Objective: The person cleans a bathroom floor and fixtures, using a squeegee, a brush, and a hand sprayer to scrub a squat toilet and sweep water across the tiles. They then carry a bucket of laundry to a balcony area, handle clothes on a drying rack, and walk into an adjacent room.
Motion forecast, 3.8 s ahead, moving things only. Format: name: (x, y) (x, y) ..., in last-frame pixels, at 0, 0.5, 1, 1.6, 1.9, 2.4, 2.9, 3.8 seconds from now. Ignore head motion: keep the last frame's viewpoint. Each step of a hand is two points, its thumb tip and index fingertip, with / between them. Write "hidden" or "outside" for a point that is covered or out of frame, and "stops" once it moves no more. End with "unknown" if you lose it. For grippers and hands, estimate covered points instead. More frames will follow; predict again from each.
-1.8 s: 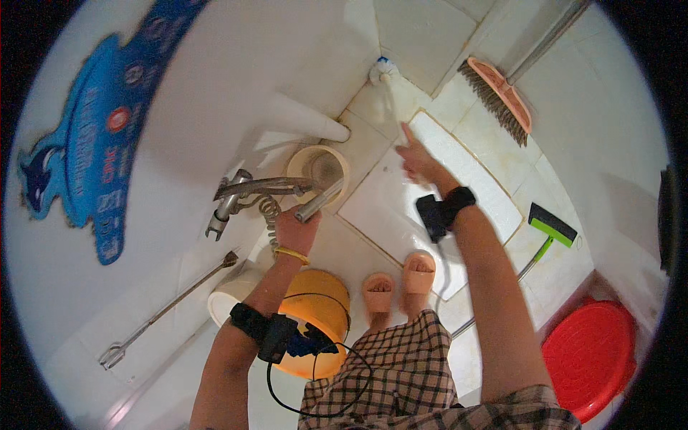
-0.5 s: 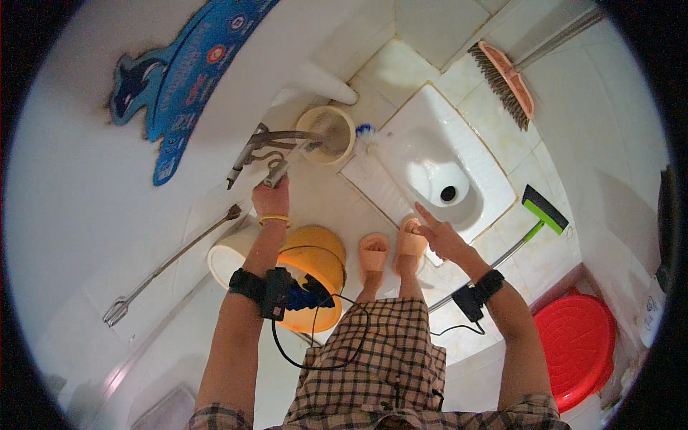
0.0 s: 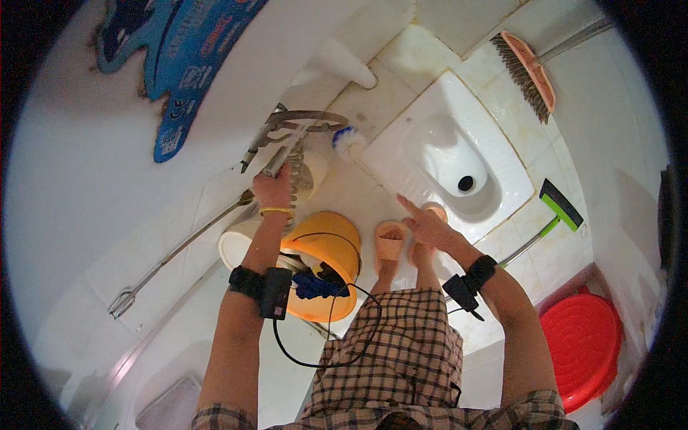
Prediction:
white toilet brush with blue bristles: (365, 163) (357, 119) (347, 140) (359, 121) (371, 130) (404, 111) (469, 110) (410, 114)
metal hand sprayer with coiled hose: (277, 161) (311, 160) (295, 151) (303, 159) (296, 184) (320, 178) (321, 140) (326, 149)
left hand: (285, 163)/(275, 161) (316, 167)/(301, 161) (305, 154)/(290, 156) (309, 164)/(296, 161) (304, 187)/(292, 183) (324, 186)/(312, 179) (326, 147)/(307, 151) (334, 156)/(315, 156)
right hand: (410, 222)/(395, 201) (425, 154)/(400, 133) (339, 201)/(351, 182) (353, 189)/(362, 173) (382, 201)/(390, 181) (405, 190)/(412, 170) (481, 187)/(489, 164) (415, 166)/(416, 152)

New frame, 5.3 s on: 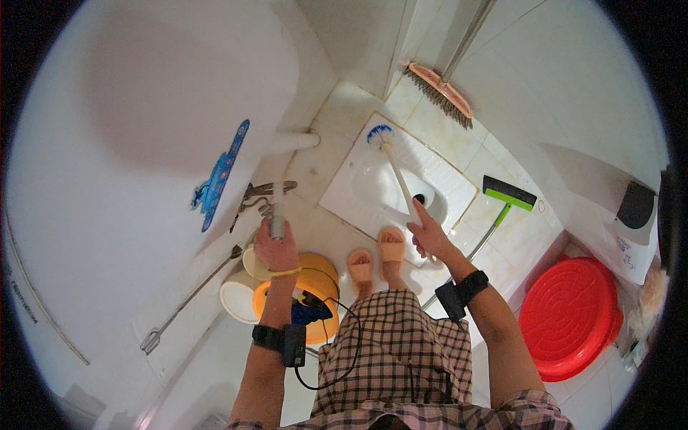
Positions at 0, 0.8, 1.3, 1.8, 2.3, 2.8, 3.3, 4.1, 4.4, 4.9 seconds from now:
white toilet brush with blue bristles: (393, 166) (375, 197) (360, 295) (354, 266) (348, 242) (374, 249) (439, 253) (426, 219) stops
metal hand sprayer with coiled hose: (277, 224) (319, 265) (309, 308) (262, 327) (283, 259) (301, 258) (315, 253) (327, 246) (335, 239) (333, 235)
small cream bucket: (255, 261) (255, 261) (255, 261) (255, 261) (329, 229) (345, 229) (348, 226) (350, 218) (349, 206) (362, 229)
left hand: (284, 220)/(272, 218) (320, 269)/(313, 263) (309, 310)/(303, 303) (267, 325)/(258, 318) (289, 261)/(285, 256) (308, 259)/(304, 257) (318, 255)/(315, 253) (324, 250)/(320, 246) (333, 244)/(327, 239) (332, 241)/(325, 237)
right hand: (410, 226)/(416, 201) (388, 247)/(396, 224) (359, 316)/(353, 293) (281, 288)/(282, 282) (350, 275)/(355, 261) (384, 306)/(389, 287) (420, 316)/(428, 299) (375, 211)/(375, 212) (384, 204)/(372, 201) (378, 224)/(387, 220)

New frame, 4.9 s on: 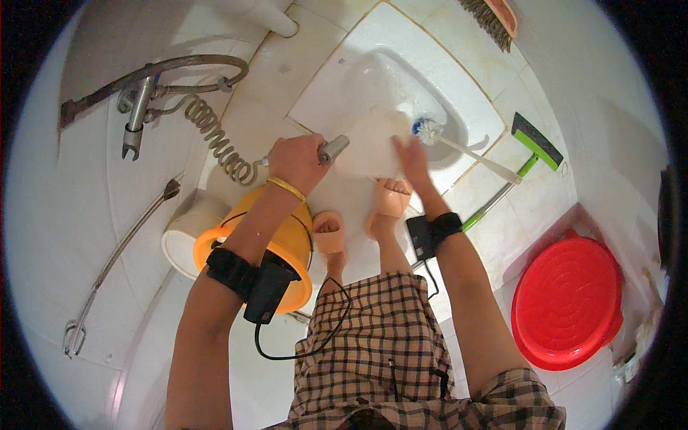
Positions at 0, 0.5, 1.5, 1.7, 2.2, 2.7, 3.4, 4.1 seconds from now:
white toilet brush with blue bristles: (457, 147) (457, 147) (431, 171) (418, 224) (344, 169) outside outside outside
metal hand sprayer with coiled hose: (332, 148) (318, 162) (314, 163) (311, 179) (292, 225) (282, 210) (285, 177) (318, 160)
small cream bucket: (373, 145) (361, 168) (367, 173) (351, 211) (326, 154) outside outside outside
green floor squeegee: (500, 193) (500, 193) (500, 193) (500, 193) (500, 193) (500, 193) (500, 193) (483, 198)
left hand: (330, 158)/(318, 151) (302, 175)/(302, 160) (306, 174)/(300, 163) (300, 189)/(299, 173) (286, 224)/(287, 210) (290, 210)/(282, 199) (305, 179)/(285, 170) (308, 166)/(301, 155)
right hand: (393, 142)/(402, 139) (379, 180)/(377, 152) (507, 218)/(513, 210) (494, 237)/(496, 226) (374, 237)/(375, 236) outside (477, 243)/(480, 238) (449, 224)/(460, 228)

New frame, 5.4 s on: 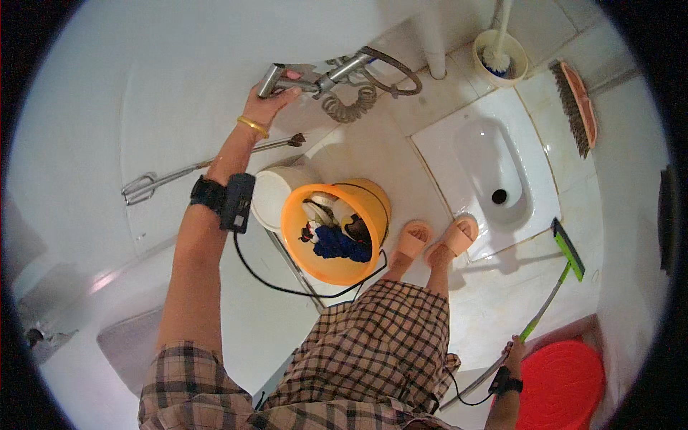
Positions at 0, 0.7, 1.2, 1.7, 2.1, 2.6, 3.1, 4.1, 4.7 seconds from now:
metal hand sprayer with coiled hose: (274, 81) (302, 102) (279, 61) stops
green floor squeegee: (543, 310) (516, 310) (447, 268) (434, 264) (437, 253) (446, 244) (315, 309) (369, 267) (322, 258)
orange bucket of laundry: (334, 230) (334, 230) (334, 230) (351, 217) (372, 265) (399, 343) (410, 342) (362, 356) (362, 356)
left hand: (298, 92)/(296, 79) (323, 105)/(322, 82) (329, 279)/(311, 275) (363, 253)/(364, 249) (384, 302)/(385, 299) (403, 372)/(401, 370) (425, 372)/(420, 376) (308, 233)/(312, 231) (310, 202)/(316, 201)
right hand: (514, 336)/(513, 340) (507, 354)/(511, 355) (491, 361)/(496, 351) (482, 334)/(490, 312) (476, 318)/(482, 304) (457, 323)/(468, 308) (305, 346)/(312, 328) (387, 318)/(405, 289) (338, 319)/(357, 296)

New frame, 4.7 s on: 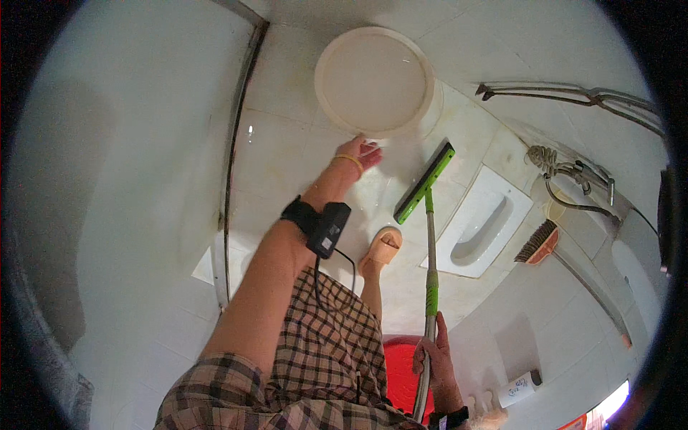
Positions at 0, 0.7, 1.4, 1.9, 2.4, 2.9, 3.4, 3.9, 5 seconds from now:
green floor squeegee: (432, 269) (433, 272) (393, 191) (478, 242) (483, 278) (349, 242) (480, 312) (315, 218) (499, 266)
large white bucket: (374, 83) (306, 141) (240, 239) (260, 215) (268, 230) (262, 286) (265, 282) (268, 277) (271, 93)
left hand: (366, 131)/(370, 136) (272, 164)/(270, 188) (216, 248)/(217, 263) (220, 248)/(217, 263) (220, 252)/(218, 267) (219, 307)/(220, 320) (223, 313)/(224, 326) (227, 313)/(229, 318) (232, 96)/(218, 107)
right hand: (425, 340)/(440, 316) (424, 358)/(441, 326) (408, 257)/(412, 224) (472, 301)/(475, 276) (472, 316)/(474, 300) (359, 280)/(358, 251) (470, 339)/(477, 324) (334, 250)/(335, 220) (487, 299)/(487, 287)

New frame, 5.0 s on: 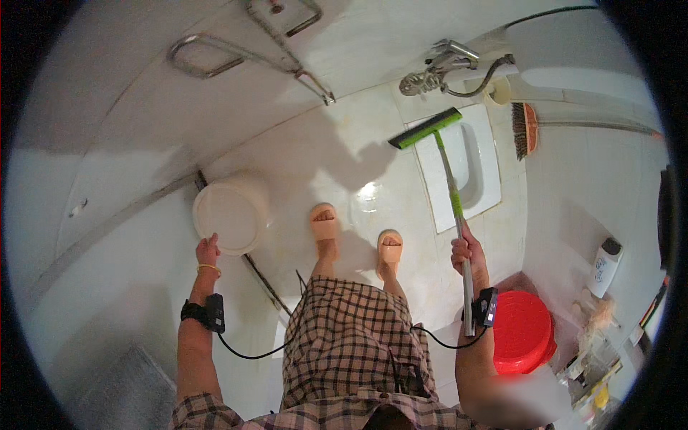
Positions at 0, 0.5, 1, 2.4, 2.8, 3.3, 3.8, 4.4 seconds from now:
green floor squeegee: (454, 193) (464, 174) (514, 250) (450, 302) (357, 371) (328, 358) (326, 383) (371, 334)
orange bucket of laundry: (344, 358) (344, 358) (344, 358) (344, 358) (344, 358) (344, 358) (421, 392) (430, 314)
large white bucket: (231, 215) (214, 203) (240, 197) hidden hidden hidden hidden hidden
left hand: (212, 234)/(211, 244) (200, 227)/(194, 224) (251, 239)/(248, 232) (449, 190)/(440, 184) (429, 300)/(422, 293) (412, 324)/(398, 321) (442, 366)/(438, 363) (454, 331)/(455, 333)
right hand: (464, 225)/(459, 215) (473, 207)/(468, 196) (499, 286)/(510, 271) (424, 339)/(427, 324) (341, 406)/(342, 391) (313, 391)/(309, 377) (322, 395)/(313, 387) (363, 342)/(357, 337)

